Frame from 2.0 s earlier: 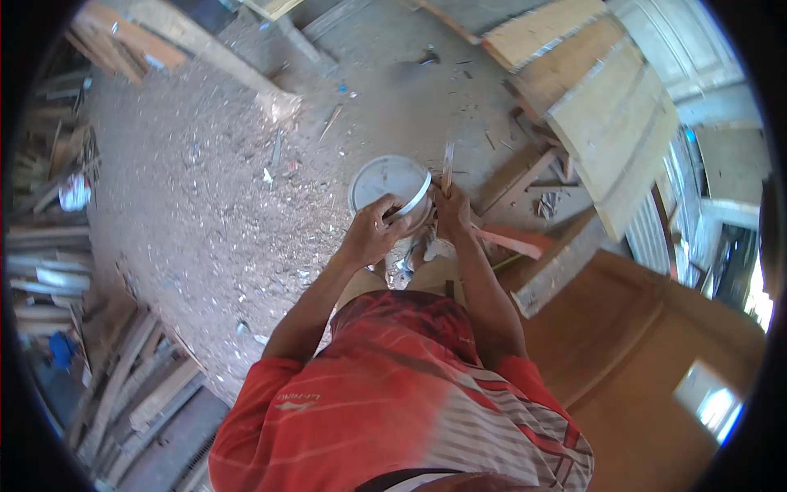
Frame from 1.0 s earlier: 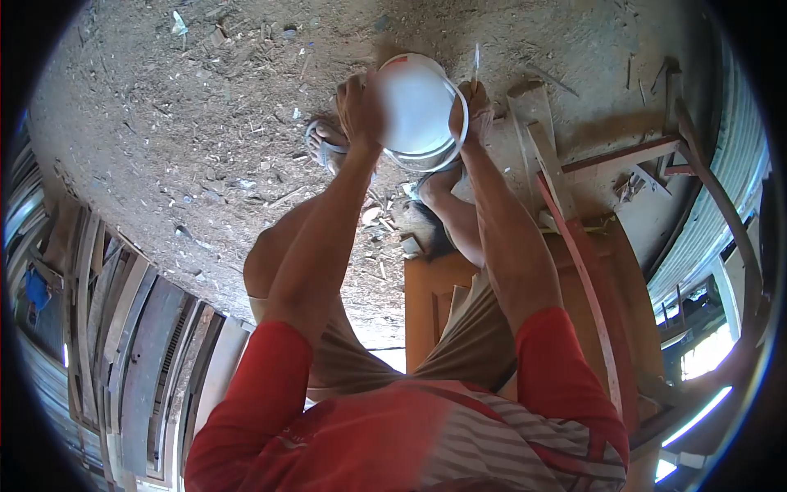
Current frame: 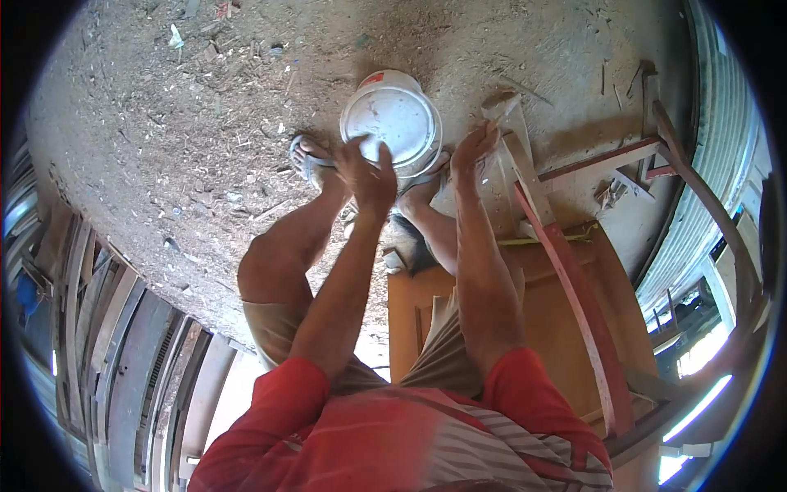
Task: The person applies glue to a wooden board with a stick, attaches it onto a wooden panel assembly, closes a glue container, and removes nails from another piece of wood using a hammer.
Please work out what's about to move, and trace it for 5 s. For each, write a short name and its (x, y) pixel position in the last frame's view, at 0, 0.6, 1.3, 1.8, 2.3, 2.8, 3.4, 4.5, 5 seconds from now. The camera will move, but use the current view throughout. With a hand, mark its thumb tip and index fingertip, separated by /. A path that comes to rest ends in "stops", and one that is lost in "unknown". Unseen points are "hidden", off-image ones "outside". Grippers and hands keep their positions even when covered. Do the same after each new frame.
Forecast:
thin wooden glue stick: (502, 118) (400, 131) stops
dark chisel with flared handle end: hidden hidden hidden (689, 397) (689, 397) (696, 384) (713, 365) hidden hidden
small pale wooden wedge: hidden hidden hidden (707, 375) (707, 375) (707, 375) (715, 357) hidden hidden
left hand: (383, 146)/(362, 134) (376, 256)/(366, 236) (367, 397)/(363, 380) (540, 460)/(539, 434) (517, 466)/(510, 445) (411, 441)/(401, 426) (419, 439)/(409, 423) unknown
right hand: (465, 122)/(466, 120) (442, 235)/(455, 219) (522, 355)/(515, 350) (559, 403)/(553, 399) (677, 419)/(675, 411) (701, 385)/(701, 377) (704, 370)/(704, 368) unknown

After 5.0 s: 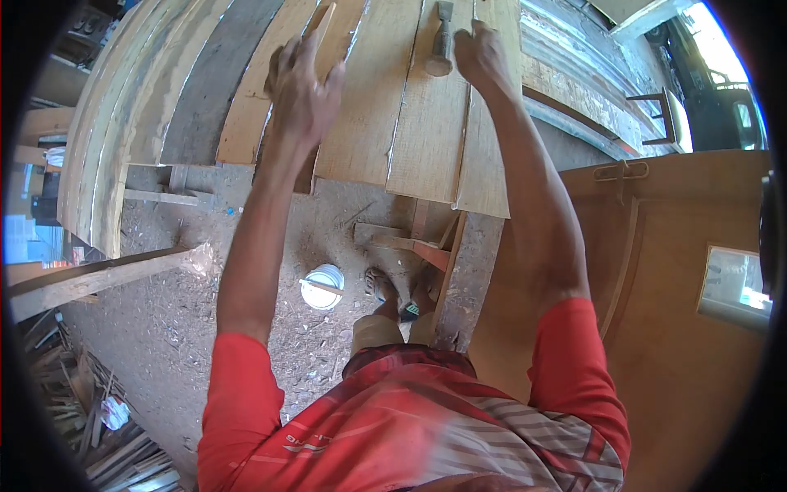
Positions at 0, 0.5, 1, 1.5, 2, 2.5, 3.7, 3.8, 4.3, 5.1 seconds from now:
long wooden batten with nails: (489, 154) (489, 154) (489, 154) (489, 154) (489, 154) (487, 170) (424, 405) (242, 326) (201, 268) (200, 241)
left hand: (336, 66)/(313, 36) (438, 314)/(413, 292) (484, 270)/(438, 260) (463, 265)/(411, 254) (448, 237)/(408, 232) (446, 249)/(416, 243) (277, 373)/(273, 356) (269, 376)/(272, 347) (241, 266)/(250, 268) (209, 261)/(219, 260)
right hand: (461, 35)/(471, 34) (539, 195)/(534, 199) (466, 217)/(466, 223) (447, 201)/(448, 201) (439, 169)/(441, 159) (461, 196)/(463, 191) (413, 391)/(428, 367) (354, 379)/(362, 360) (275, 287)/(276, 281) (256, 182)/(255, 174)

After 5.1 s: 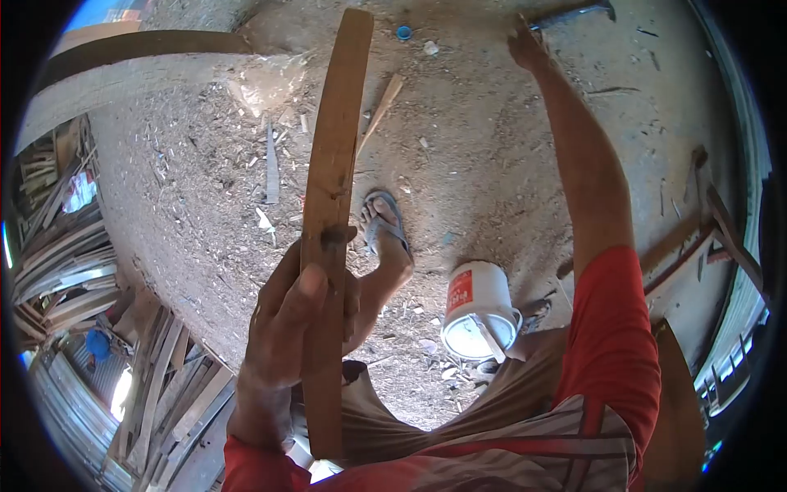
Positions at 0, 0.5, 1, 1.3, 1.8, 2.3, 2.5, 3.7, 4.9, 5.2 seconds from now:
long wooden batten with nails: (328, 209) (361, 183) (429, 325) outside hidden hidden hidden hidden hidden hidden
claw hammer with black handle: (569, 15) (579, 68) (614, 275) outside hidden hidden hidden hidden hidden hidden
left hand: (305, 271)/(346, 237) (339, 252)/(361, 216) (433, 298)/(434, 284) outside unknown
right hand: (507, 36)/(513, 20) (567, 100)/(565, 101) (582, 338)/(561, 337) (501, 489)/(496, 489) unknown

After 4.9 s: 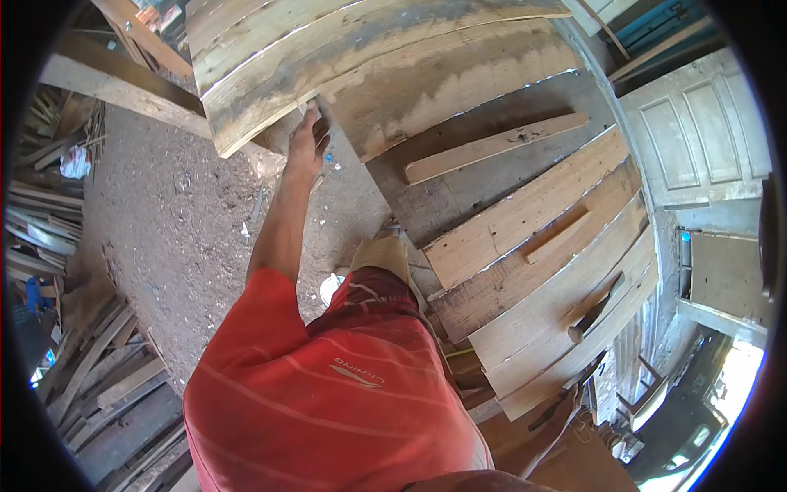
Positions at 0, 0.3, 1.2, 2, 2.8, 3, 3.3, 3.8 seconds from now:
long wooden batten with nails: (496, 144) (496, 144) (496, 144) (496, 144) (496, 144) (496, 144) (506, 133) (510, 349)
claw hammer with black handle: (563, 394) (566, 393) (580, 392) (573, 398) (537, 425) (516, 432) (483, 468) outside
left hand: (312, 107)/(316, 114) (324, 87)/(325, 87) (316, 82)/(326, 81) (316, 79)/(321, 77) (439, 159)/(426, 123) (478, 167)/(472, 123) (488, 157)/(476, 139) (476, 386)/(485, 363)
right hand: (576, 380)/(578, 378) (576, 380)/(579, 378) (583, 388)/(586, 384) (573, 395)/(582, 390) (533, 426)/(529, 423) (516, 431)/(509, 429) (480, 465)/(468, 464) (428, 489)/(425, 486)

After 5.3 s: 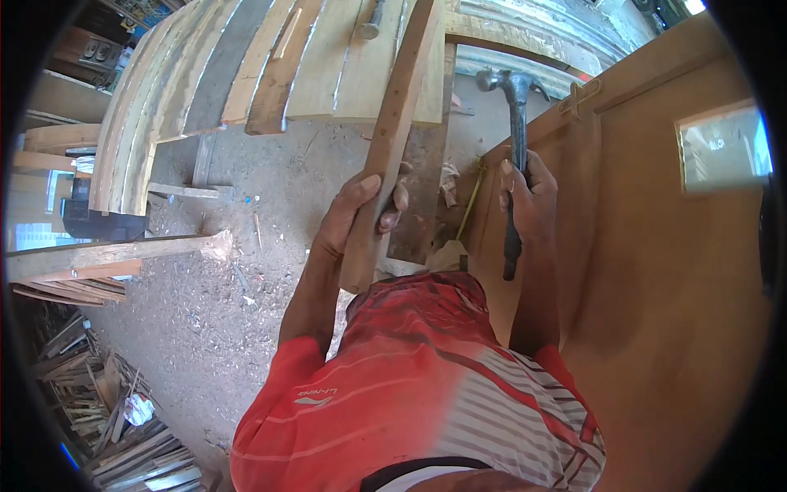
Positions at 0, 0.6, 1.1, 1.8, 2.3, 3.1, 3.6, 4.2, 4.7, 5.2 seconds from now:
long wooden batten with nails: (392, 133) (459, 147) (410, 165) (483, 96) (488, 32) (466, 14) (461, 7) (457, 9) (458, 27) (457, 26)
claw hammer with black handle: (518, 160) (527, 121) (512, 170) (516, 187) (524, 135) (532, 36) (523, 31) (506, 13) (504, 22) (502, 23)
left hand: (371, 175)/(405, 170) (415, 213)/(412, 166) (331, 192)/(342, 162) (498, 172)/(489, 159) (486, 103)/(476, 96) (477, 30)/(469, 43) (479, 38)/(447, 41) (473, 50)/(446, 34) (480, 70)/(463, 82) (456, 61)/(468, 68)
right hand: (507, 164)/(504, 157) (516, 123)/(518, 99) (492, 178)/(503, 157) (507, 171)/(503, 185) (518, 114)/(514, 129) (526, 30)/(524, 33) (518, 25)/(514, 25) (501, 14)/(495, 8) (501, 23)/(496, 23) (496, 24)/(493, 25)

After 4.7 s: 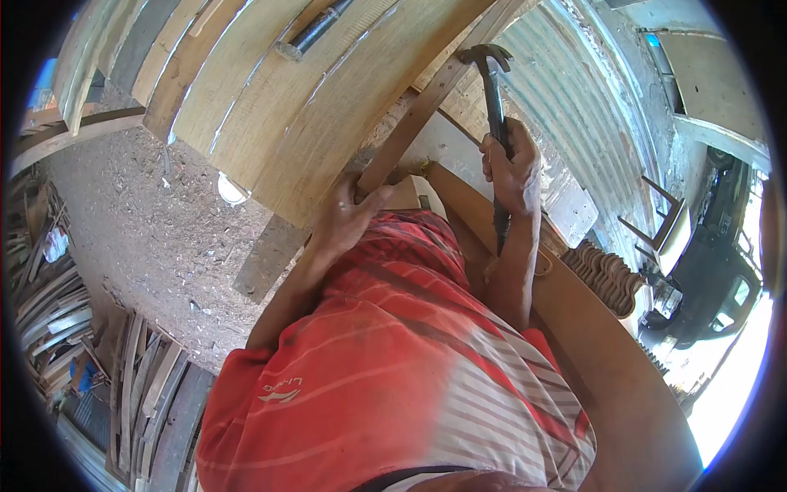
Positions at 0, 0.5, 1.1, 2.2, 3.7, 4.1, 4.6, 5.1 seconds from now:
long wooden batten with nails: (433, 95) (428, 95) (452, 101) (224, 299) (219, 284) (221, 280) (220, 278) (224, 273)
claw hammer with black handle: (499, 138) (491, 142) (515, 147) (254, 360) (228, 350) (237, 339) (242, 334) (232, 339)
left hand: (388, 194)/(375, 177) (372, 159)/(392, 166) (425, 197)/(422, 184) (204, 316)/(194, 306) (202, 301)/(194, 287) (202, 298)/(195, 282) (202, 295)/(194, 280) (204, 294)/(196, 275)
right hand: (489, 140)/(489, 128) (479, 139)/(480, 130) (504, 141)/(512, 127) (249, 360)/(253, 357) (223, 352)/(225, 337) (232, 342)/(235, 326) (235, 337)/(243, 320) (225, 340)/(229, 324)

